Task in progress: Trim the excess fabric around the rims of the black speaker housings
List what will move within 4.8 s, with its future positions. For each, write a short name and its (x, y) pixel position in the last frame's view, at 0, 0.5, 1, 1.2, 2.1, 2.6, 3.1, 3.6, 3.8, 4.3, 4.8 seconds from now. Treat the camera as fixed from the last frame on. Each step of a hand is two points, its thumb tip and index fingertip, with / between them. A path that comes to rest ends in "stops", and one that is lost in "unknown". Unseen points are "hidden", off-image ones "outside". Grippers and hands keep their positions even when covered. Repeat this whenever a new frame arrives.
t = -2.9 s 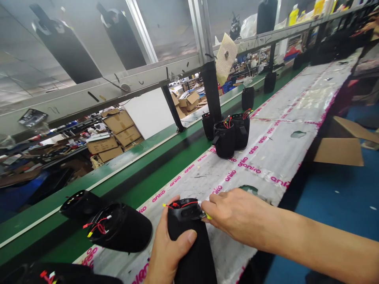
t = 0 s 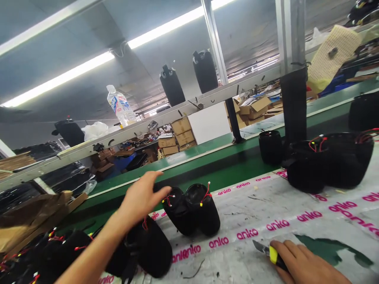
yellow and black utility knife: hidden (276, 253) (280, 247) outside (318, 236) (304, 238) (293, 232) (284, 243) (287, 244) (299, 253) (307, 247)
black fabric-covered speaker housing: hidden hidden (187, 143) (222, 154) (268, 247) (261, 251) (268, 256) (258, 252) (259, 252) (259, 250) (266, 250)

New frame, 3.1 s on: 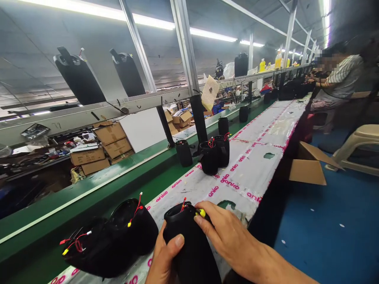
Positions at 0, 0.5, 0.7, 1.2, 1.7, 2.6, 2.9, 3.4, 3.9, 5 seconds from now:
yellow and black utility knife: (203, 213) (199, 226) (200, 225) (206, 228) (211, 220) (201, 225) (202, 227) (203, 224) (206, 226) (212, 213)
black fabric-covered speaker housing: (191, 245) (185, 247) (186, 246) (185, 245) (190, 240) (184, 248) (184, 250) (187, 247) (189, 248) (187, 251)
left hand: (183, 233)/(182, 208) (178, 228)/(168, 211) (180, 228)/(167, 214) (181, 226)/(172, 208) unknown
right hand: (200, 216)/(193, 209) (198, 229)/(198, 234) (199, 229)/(200, 234) (202, 227)/(201, 231) (192, 232)/(197, 211) (201, 226)/(198, 227) (216, 223)/(205, 228) (221, 221)/(212, 227) (206, 225)/(208, 226) (217, 213)/(212, 218)

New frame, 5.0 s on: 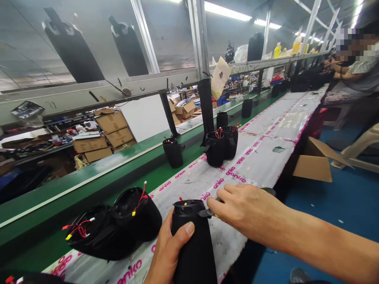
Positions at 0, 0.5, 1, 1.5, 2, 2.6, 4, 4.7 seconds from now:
yellow and black utility knife: (220, 205) (244, 192) (246, 189) (227, 205) (205, 222) (206, 218) (209, 213) (231, 198)
black fabric-covered speaker housing: (194, 243) (194, 244) (196, 245) (195, 243) (184, 239) (190, 237) (192, 234) (190, 241)
left hand: (192, 219)/(194, 205) (194, 219)/(195, 208) (197, 224)/(195, 208) (191, 217)/(187, 202) (190, 218)/(171, 197) (200, 224)/(180, 196) (201, 221)/(177, 199) (197, 225)/(173, 196)
right hand: (225, 205)/(220, 210) (225, 203)/(221, 207) (223, 206)/(218, 206) (221, 209)/(220, 210) (208, 221)/(204, 225) (220, 215)/(211, 222) (224, 217)/(215, 222) (217, 184)/(219, 191)

